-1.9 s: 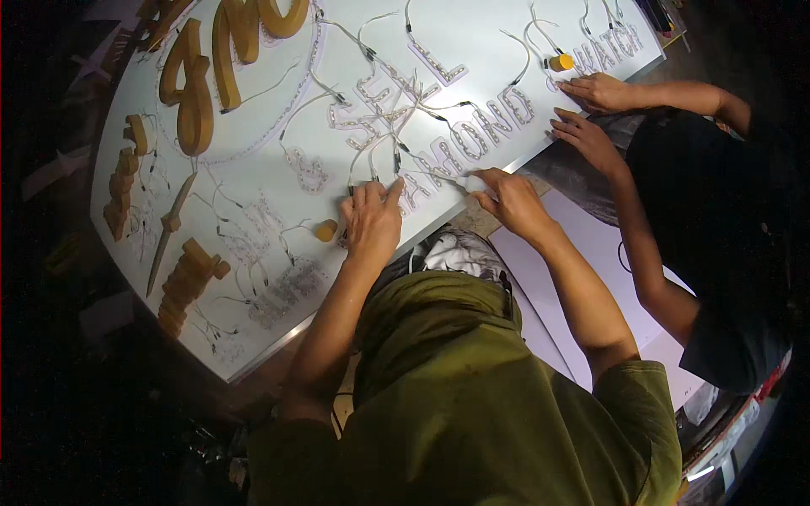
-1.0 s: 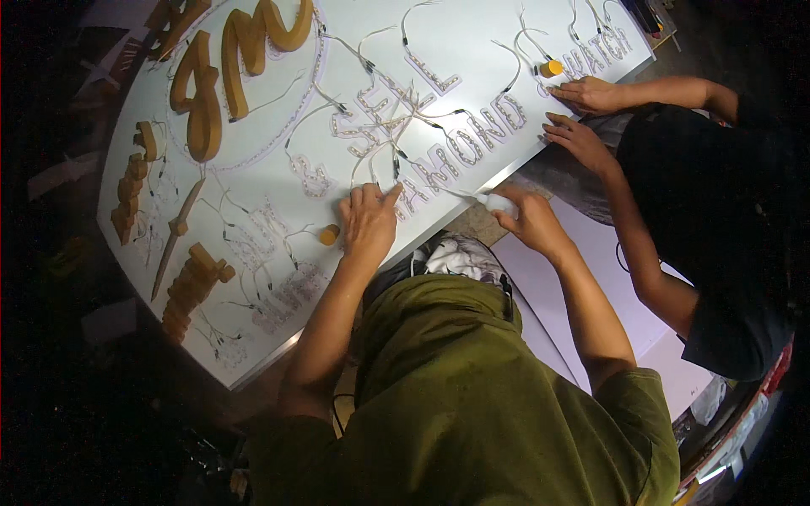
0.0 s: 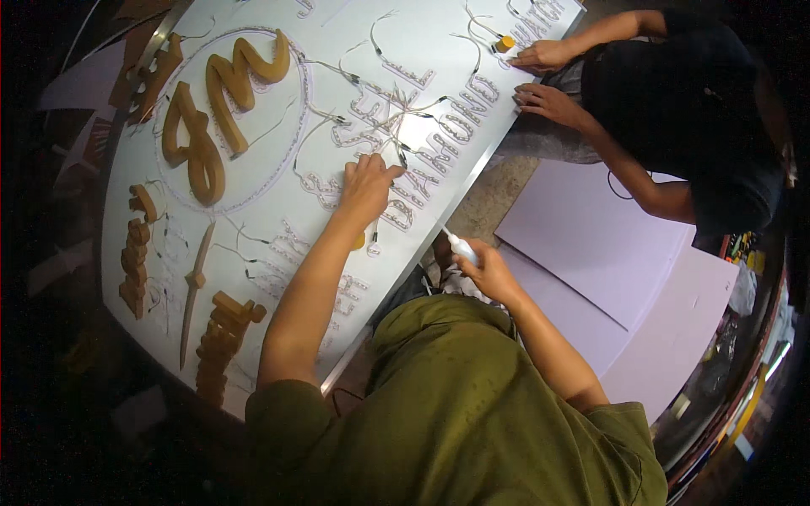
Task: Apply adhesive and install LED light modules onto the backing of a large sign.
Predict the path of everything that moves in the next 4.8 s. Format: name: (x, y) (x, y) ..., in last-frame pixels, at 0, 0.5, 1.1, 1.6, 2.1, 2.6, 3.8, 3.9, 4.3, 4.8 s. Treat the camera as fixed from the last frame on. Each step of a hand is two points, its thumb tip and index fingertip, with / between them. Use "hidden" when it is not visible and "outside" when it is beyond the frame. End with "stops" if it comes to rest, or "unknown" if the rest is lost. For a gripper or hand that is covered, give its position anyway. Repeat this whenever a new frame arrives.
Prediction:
white glue bottle with thin nozzle: (464, 250) (449, 240) (446, 241) (445, 240) (445, 237) stops
left hand: (383, 181)/(400, 174) (379, 193)/(390, 180) (383, 209)/(391, 192) (383, 207)/(390, 192) (381, 209)/(386, 194) (378, 211)/(384, 193) (376, 221)/(380, 205) unknown
right hand: (455, 259)/(454, 242) (442, 244)/(446, 240) (437, 243)/(439, 245) (436, 240)/(440, 245) (434, 236)/(440, 243) stops

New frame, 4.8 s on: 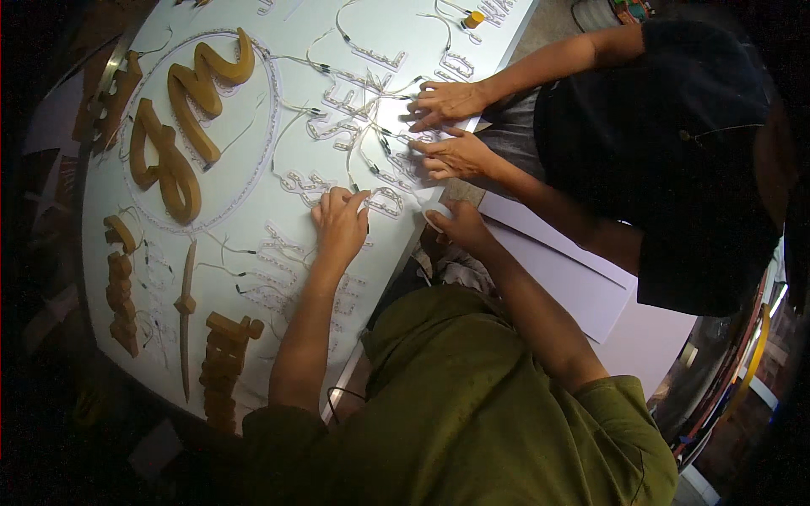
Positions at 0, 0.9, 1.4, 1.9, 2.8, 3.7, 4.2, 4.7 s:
white glue bottle with thin nozzle: (438, 214) (453, 228) (453, 222) (448, 218) (476, 259) stops
left hand: (364, 213)/(366, 195) (360, 214)/(363, 194) (358, 215)/(361, 195) (357, 215)/(360, 195) (394, 174)/(398, 167) stops
right hand: (427, 213)/(433, 221) (445, 232)/(448, 230) (444, 223)/(447, 226) (439, 217)/(445, 225) (469, 262)/(467, 257) stops

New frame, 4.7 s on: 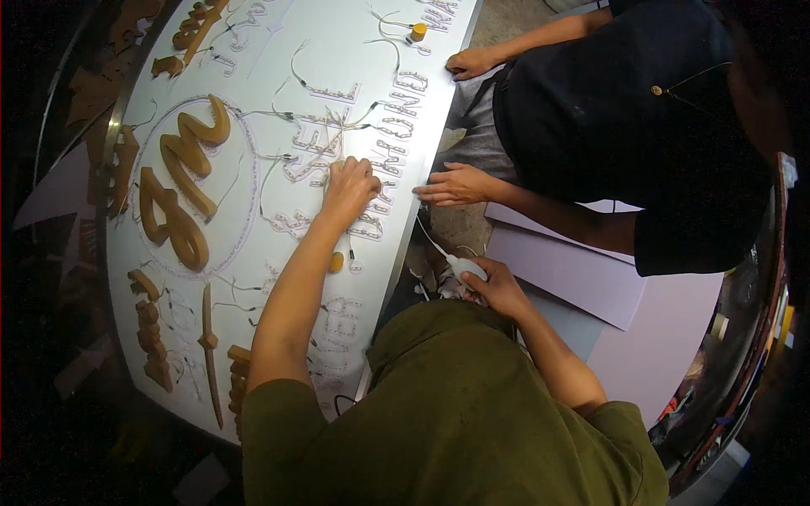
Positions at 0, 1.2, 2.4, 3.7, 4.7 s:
white glue bottle with thin nozzle: (467, 269) (466, 265) (468, 251) (501, 257) (470, 261)
left hand: (376, 194)/(375, 192) (367, 199)/(368, 191) (359, 270)/(356, 258) (427, 291)/(420, 280) (361, 281)/(357, 270)
right hand: (460, 273)/(457, 268) (461, 270)/(457, 265) (462, 260)/(456, 249) (495, 281)/(485, 257) (462, 276)/(450, 249)

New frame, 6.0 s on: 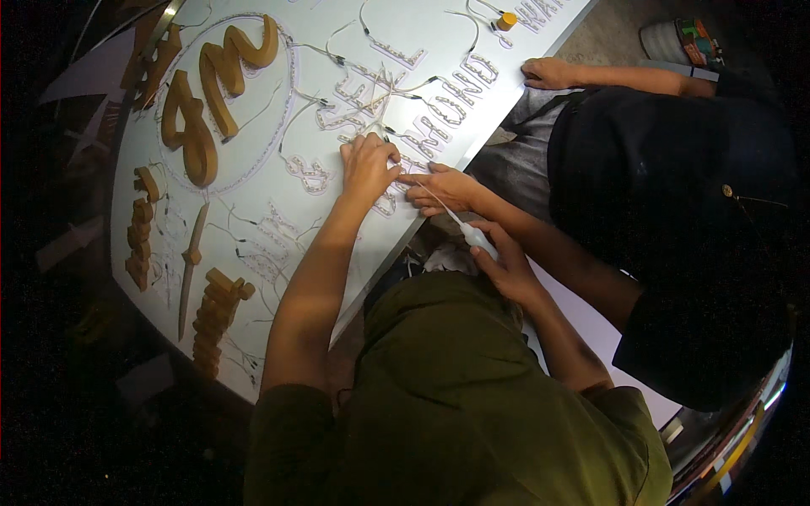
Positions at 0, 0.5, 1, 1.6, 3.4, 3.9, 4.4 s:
white glue bottle with thin nozzle: (480, 242) (473, 239) (452, 237) (437, 237) (428, 233) stops
right hand: (471, 248)/(469, 225) (464, 246)/(466, 225) (442, 241)/(445, 223) (427, 240)/(435, 226) (419, 234)/(428, 222) (414, 236)/(421, 228) (413, 235)/(421, 227)

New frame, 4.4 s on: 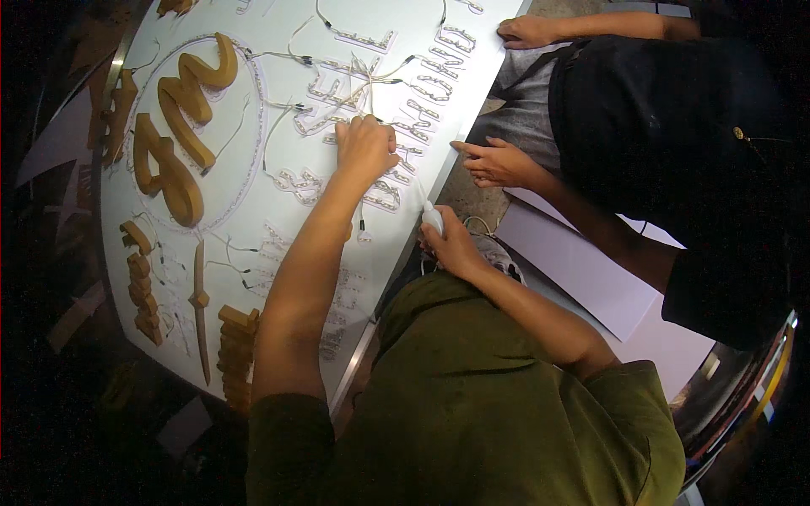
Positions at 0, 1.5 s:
white glue bottle with thin nozzle: (433, 223) (484, 218)
right hand: (422, 225)/(427, 215) (473, 220)/(473, 203)

